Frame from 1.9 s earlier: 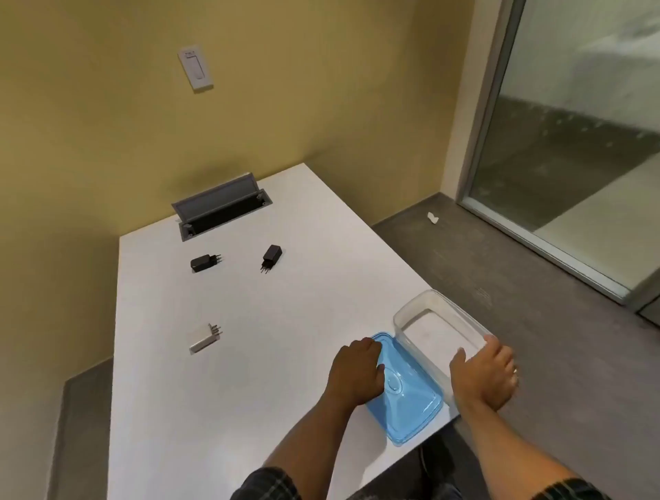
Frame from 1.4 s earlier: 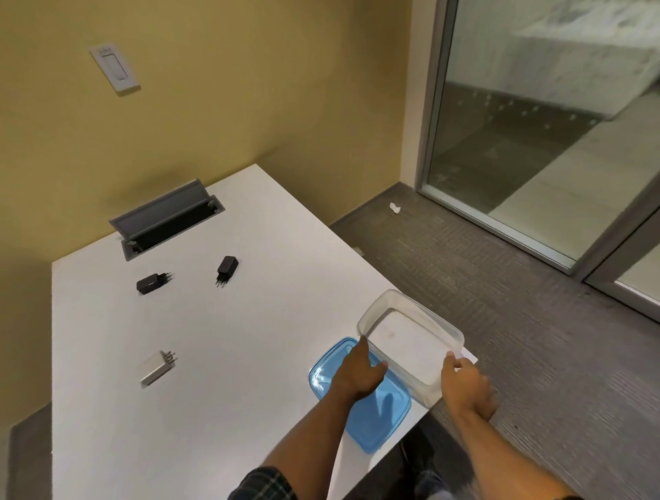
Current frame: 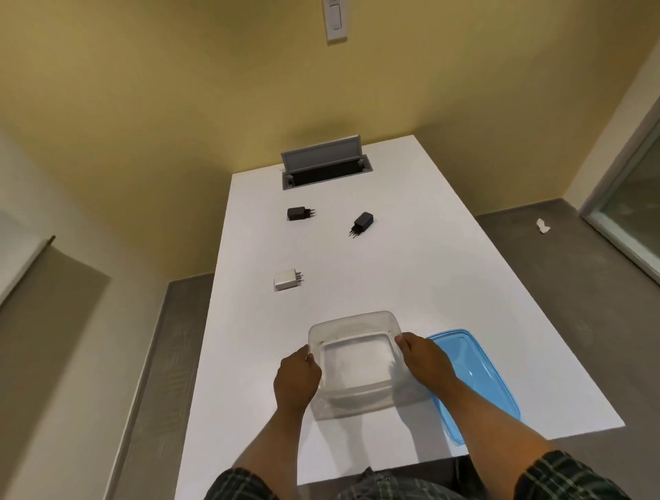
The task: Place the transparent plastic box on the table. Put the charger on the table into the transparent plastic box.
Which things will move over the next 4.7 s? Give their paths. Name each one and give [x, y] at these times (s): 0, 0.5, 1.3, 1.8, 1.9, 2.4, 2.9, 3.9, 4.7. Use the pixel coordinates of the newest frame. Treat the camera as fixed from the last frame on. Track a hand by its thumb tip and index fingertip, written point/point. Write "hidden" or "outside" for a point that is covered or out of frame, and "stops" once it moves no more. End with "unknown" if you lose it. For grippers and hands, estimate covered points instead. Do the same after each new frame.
transparent plastic box: [358, 361] [358, 370] [361, 374] stops
white charger: [287, 278] [287, 278] [287, 278] [287, 278] [287, 278] [287, 275] [292, 273] [305, 292] [344, 349]
black charger: [362, 223] [362, 223] [362, 223] [362, 223] [362, 223] [362, 222] [362, 228] [360, 265] [362, 331]
left hand: [306, 359]/[313, 353] [308, 366]/[311, 356] [300, 324]/[297, 312] [285, 297]/[287, 272] [284, 293]/[289, 267] [289, 283]/[292, 266] [284, 279]/[290, 267] [310, 304]/[309, 283] [346, 361]/[340, 347]
right hand: [401, 335]/[405, 352] [398, 345]/[404, 359] [383, 307]/[389, 312] [365, 272]/[364, 265] [365, 264]/[364, 258] [369, 232]/[361, 219] [367, 235]/[357, 225] [366, 273]/[362, 256] [356, 336]/[350, 317]

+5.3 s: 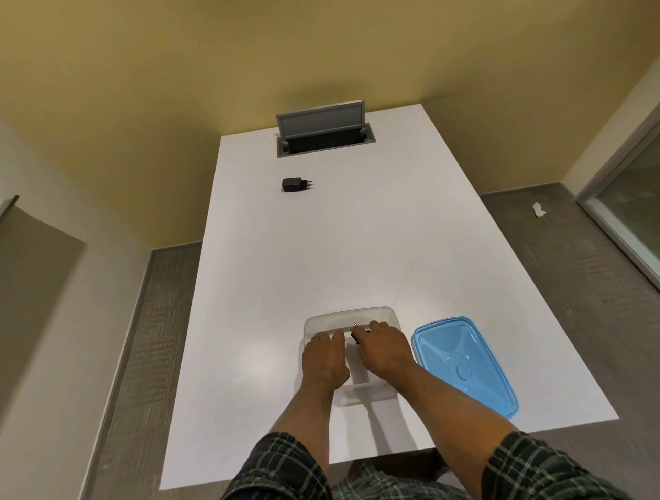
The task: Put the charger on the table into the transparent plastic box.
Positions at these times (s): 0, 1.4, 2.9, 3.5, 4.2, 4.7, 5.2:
white charger: [345, 345] [336, 363] [331, 356] stops
black charger: [361, 335] [352, 361] stops
black charger: [295, 185] [295, 185] [295, 185] [294, 182] [298, 192] [309, 216] [326, 248]
left hand: [338, 359]/[337, 336] [321, 347]/[326, 344] [292, 226]/[289, 205] [295, 198]/[290, 175] [297, 200]/[292, 189] [316, 221]/[304, 222] [335, 251]/[328, 248]
right hand: [361, 341]/[354, 327] [357, 356]/[356, 353] [337, 234]/[335, 211] [331, 229]/[333, 216] [332, 230]/[334, 217] [332, 219]/[334, 222] [322, 240]/[327, 246]

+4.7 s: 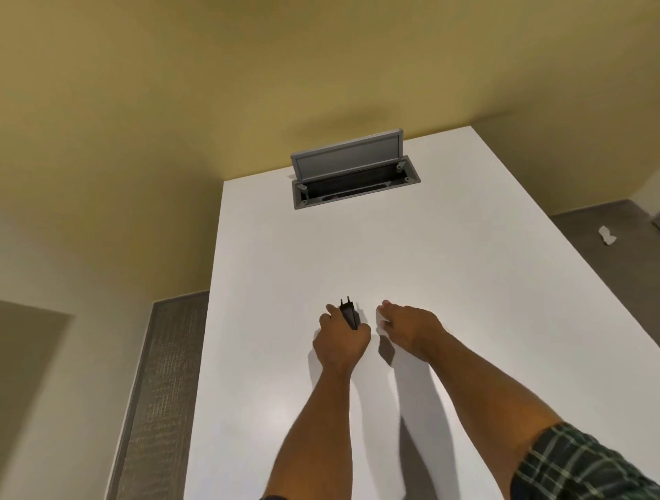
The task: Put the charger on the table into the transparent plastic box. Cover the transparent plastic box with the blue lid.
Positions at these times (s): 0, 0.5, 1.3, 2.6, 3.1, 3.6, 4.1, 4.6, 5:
black charger: [350, 314] [390, 396] outside outside outside outside stops
left hand: [363, 326]/[343, 322] [412, 415]/[395, 399] outside outside outside outside outside outside outside/[543, 476]
right hand: [383, 318]/[384, 316] [385, 387]/[391, 388] outside outside outside outside outside outside outside

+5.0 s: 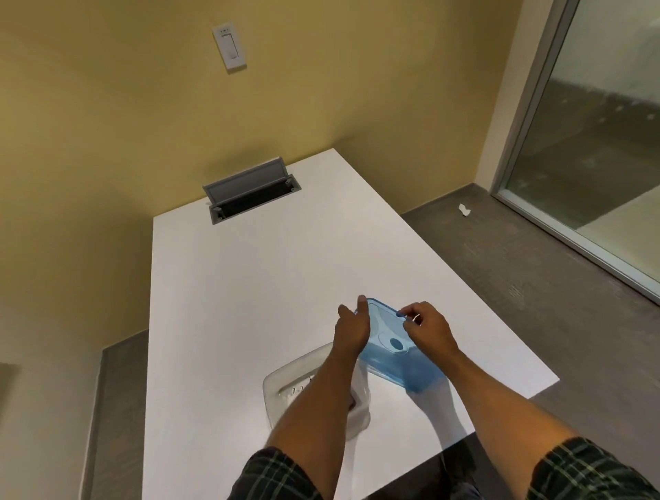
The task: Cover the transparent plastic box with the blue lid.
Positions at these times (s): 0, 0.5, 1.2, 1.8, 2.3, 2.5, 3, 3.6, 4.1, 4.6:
blue plastic lid: [397, 345] [334, 322] [305, 385] [307, 389] stops
left hand: [358, 295]/[343, 308] [292, 338]/[298, 331] [279, 392]/[265, 395] [281, 401]/[264, 397] [294, 434]/[264, 386] [296, 444]/[257, 380] [298, 446]/[255, 381] [295, 446]/[253, 376] [289, 455]/[253, 378] [289, 454]/[252, 378]
right hand: [407, 325]/[399, 317] [342, 354]/[340, 323] [338, 359]/[342, 358] [336, 365]/[345, 347] [341, 371]/[343, 351] [341, 374]/[342, 340] [341, 375]/[340, 340] [341, 375]/[341, 339] [342, 376]/[342, 340] [332, 342]/[350, 351]

